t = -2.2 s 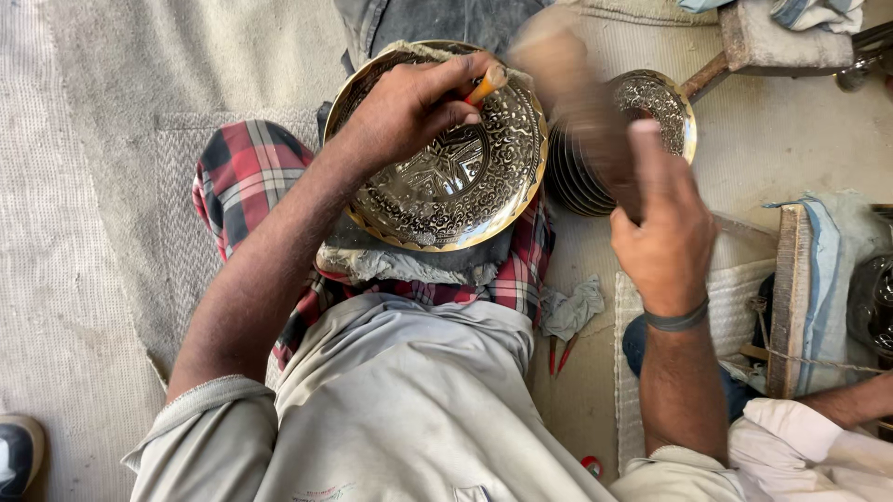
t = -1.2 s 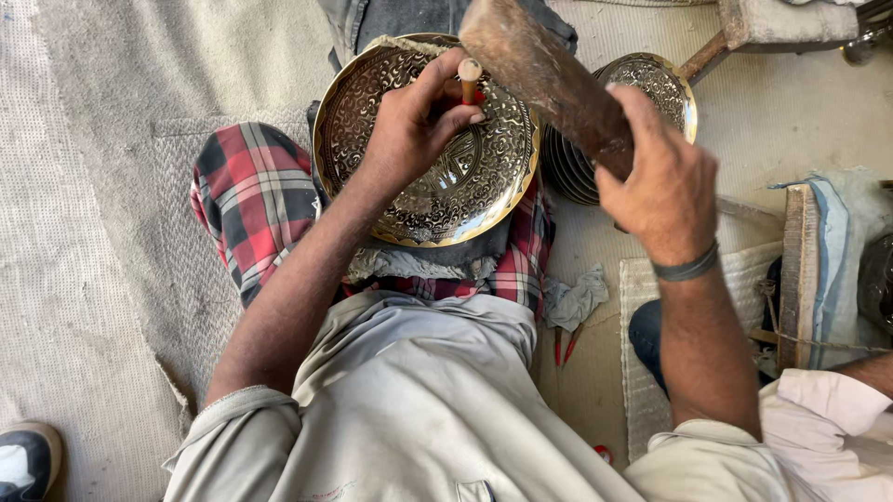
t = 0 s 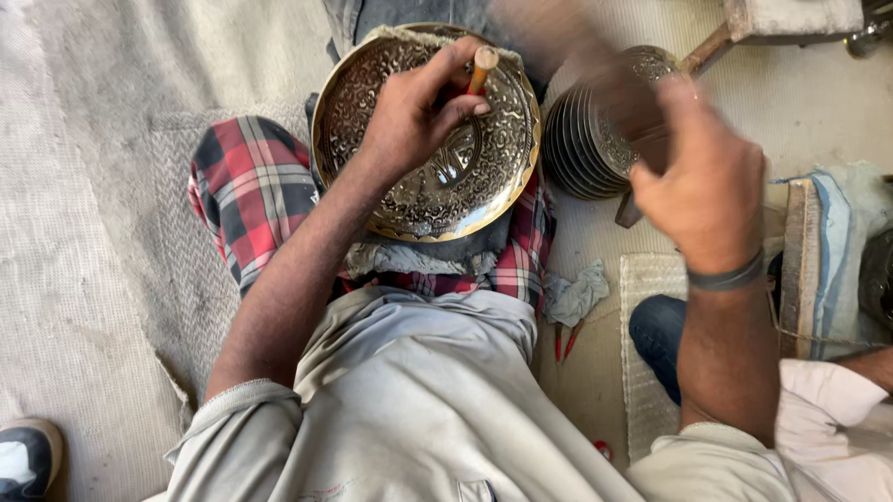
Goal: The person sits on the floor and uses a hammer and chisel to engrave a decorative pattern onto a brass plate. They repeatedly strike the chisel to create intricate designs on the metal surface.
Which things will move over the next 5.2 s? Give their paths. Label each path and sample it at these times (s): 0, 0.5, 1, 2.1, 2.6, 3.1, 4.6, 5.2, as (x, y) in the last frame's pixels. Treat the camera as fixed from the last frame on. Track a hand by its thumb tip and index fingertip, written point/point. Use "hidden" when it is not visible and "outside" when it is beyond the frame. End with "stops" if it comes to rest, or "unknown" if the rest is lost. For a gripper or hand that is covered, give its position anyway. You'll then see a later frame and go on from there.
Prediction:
orange-handled chisel: (480, 75) (481, 74) (485, 76) (485, 89) (500, 88) (494, 94) stops
wooden mallet stick: (607, 84) (642, 96) (659, 109) (635, 102) (601, 120) (598, 119) (640, 135) (642, 136)
left hand: (482, 109)/(481, 57) (483, 108)/(486, 51) (484, 115)/(487, 56) (488, 119)/(494, 72) (491, 121)/(498, 60) (491, 124)/(504, 64) (487, 128)/(509, 75) (488, 127)/(512, 72)
right hand: (634, 135)/(655, 87) (633, 146)/(663, 92) (623, 152)/(660, 94) (618, 168)/(655, 116) (623, 174)/(650, 118) (615, 183)/(645, 129) (598, 204)/(632, 162) (583, 205)/(619, 168)

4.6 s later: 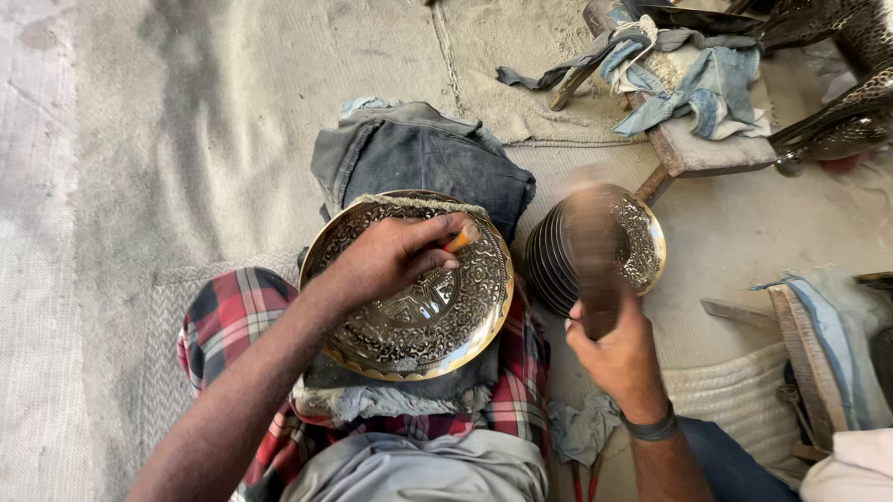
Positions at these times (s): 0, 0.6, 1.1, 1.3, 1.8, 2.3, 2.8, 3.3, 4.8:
orange-handled chisel: (456, 241) (458, 240) (460, 239) (461, 240) (460, 244) (459, 245) (324, 200) (371, 249) (480, 233)
wooden mallet stick: (596, 258) (599, 258) (538, 266) (536, 271) (578, 267) (607, 277) (572, 333) (559, 331) (554, 257)
left hand: (456, 265)/(471, 221) (457, 265)/(472, 219) (454, 265)/(471, 222) (453, 262)/(473, 219) (451, 263)/(476, 219) (449, 264)/(476, 222) (335, 232)/(321, 192) (379, 278)/(368, 235) (472, 252)/(488, 222)
right hand: (571, 321)/(594, 282) (558, 322)/(584, 286) (551, 329)/(573, 288) (554, 323)/(577, 285) (551, 322)/(574, 288) (543, 329)/(563, 305) (531, 371)/(547, 329) (522, 362)/(539, 319) (578, 307)/(596, 264)

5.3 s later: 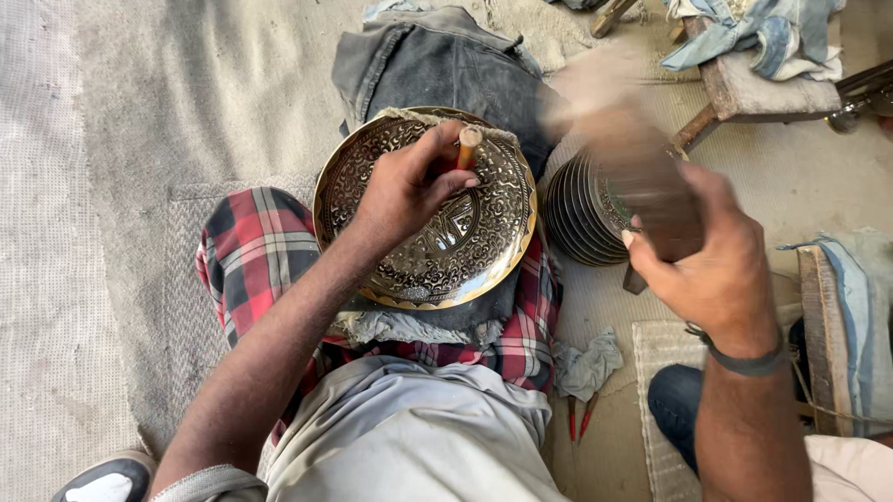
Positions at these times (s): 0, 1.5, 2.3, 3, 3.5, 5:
orange-handled chisel: (467, 153) (475, 151) (471, 160) (475, 153) (477, 155) (514, 177)
wooden mallet stick: (639, 167) (588, 171) (691, 152) (656, 144) (581, 181) (610, 219)
left hand: (475, 184)/(465, 130) (475, 177)/(486, 126) (472, 186)/(480, 137) (471, 184)/(482, 133) (471, 185)/(484, 140) (496, 192)/(535, 164)
right hand: (632, 235)/(660, 171) (614, 243)/(637, 182) (614, 236)/(645, 177) (590, 239)/(622, 188) (606, 249)/(633, 184) (564, 275)/(597, 242)

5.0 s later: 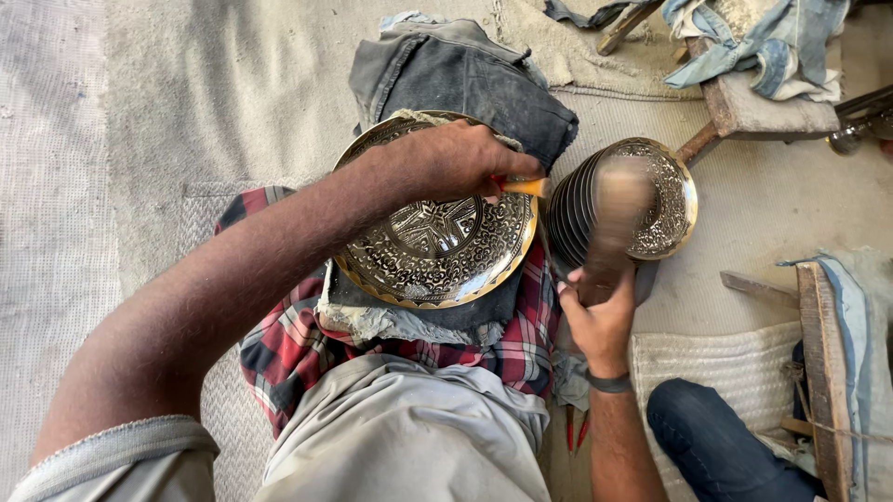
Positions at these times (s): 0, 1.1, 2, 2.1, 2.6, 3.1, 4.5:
orange-handled chisel: (522, 185) (516, 188) (507, 180) (506, 178) (476, 155) (407, 127) (403, 122)
wooden mallet stick: (614, 230) (574, 233) (616, 220) (584, 224) (583, 216) (560, 141) (485, 77)
left hand: (504, 200)/(542, 173) (499, 204)/(536, 175) (488, 203)/(524, 160) (488, 202)/(520, 163) (475, 179)/(479, 152) (428, 150)/(405, 103) (427, 149)/(401, 107)
right hand: (568, 284)/(601, 252) (576, 283)/(607, 252) (576, 274)/(605, 239) (576, 270)/(607, 240) (576, 278)/(607, 234) (591, 197)/(609, 129) (585, 158)/(546, 64)

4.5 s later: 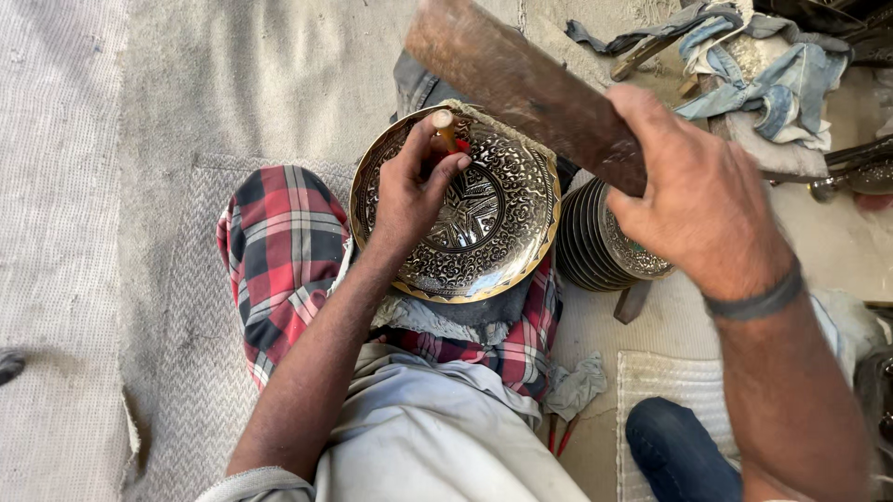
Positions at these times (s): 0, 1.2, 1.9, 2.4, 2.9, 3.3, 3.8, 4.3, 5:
orange-handled chisel: (446, 134) (460, 146) (534, 177) (548, 195) (551, 203) (550, 207) (545, 209) (539, 213) (535, 214)
wooden mallet stick: (544, 105) (563, 126) (600, 261) (710, 274) (606, 255) (603, 259) (651, 279) (585, 266) (642, 279)
left hand: (466, 162)/(446, 120) (474, 176)/(462, 128) (529, 200)/(550, 154) (536, 215)/(570, 184) (535, 219)/(570, 190) (533, 224)/(572, 198) (522, 226)/(563, 200) (516, 224)/(559, 207) (515, 223)/(554, 207)
right hand: (628, 192)/(608, 101) (621, 202)/(622, 119) (564, 313)/(601, 277) (609, 296)/(645, 281) (593, 312)/(628, 279) (581, 316)/(609, 285) (585, 307)/(618, 293) (577, 318)/(605, 290) (579, 308)/(605, 297)

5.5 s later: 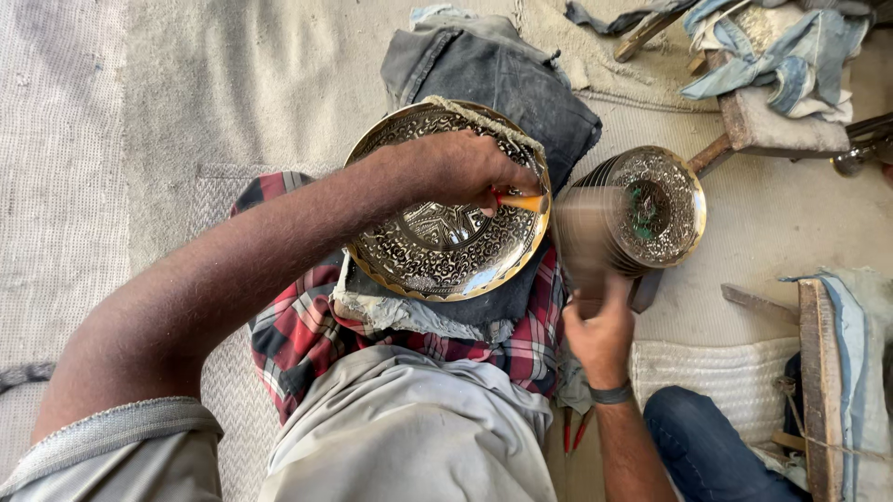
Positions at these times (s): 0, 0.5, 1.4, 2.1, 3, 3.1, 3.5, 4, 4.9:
orange-handled chisel: (520, 202) (513, 191) (323, 87) (465, 147) (497, 161) (494, 159) (497, 162) (500, 161) (504, 168)
wooden mallet stick: (592, 251) (595, 242) (581, 202) (654, 228) (649, 173) (601, 186) (594, 200) (644, 180) (630, 209)
large engraved brass plate: (446, 199) (446, 199) (446, 198) (467, 198) stops
left hand: (496, 215)/(540, 193) (490, 204)/(530, 180) (359, 105)/(328, 68) (475, 177)/(466, 124) (490, 187)/(506, 136) (492, 186)/(508, 137) (490, 184)/(508, 141) (489, 185)/(517, 140) (492, 190)/(521, 152)
right hand: (575, 297)/(600, 270) (575, 296)/(599, 270) (529, 247)/(565, 209) (575, 267)/(621, 235) (632, 229)/(658, 172) (635, 243)/(647, 183) (625, 258)/(636, 203) (618, 247)/(643, 203) (595, 260)/(620, 227)

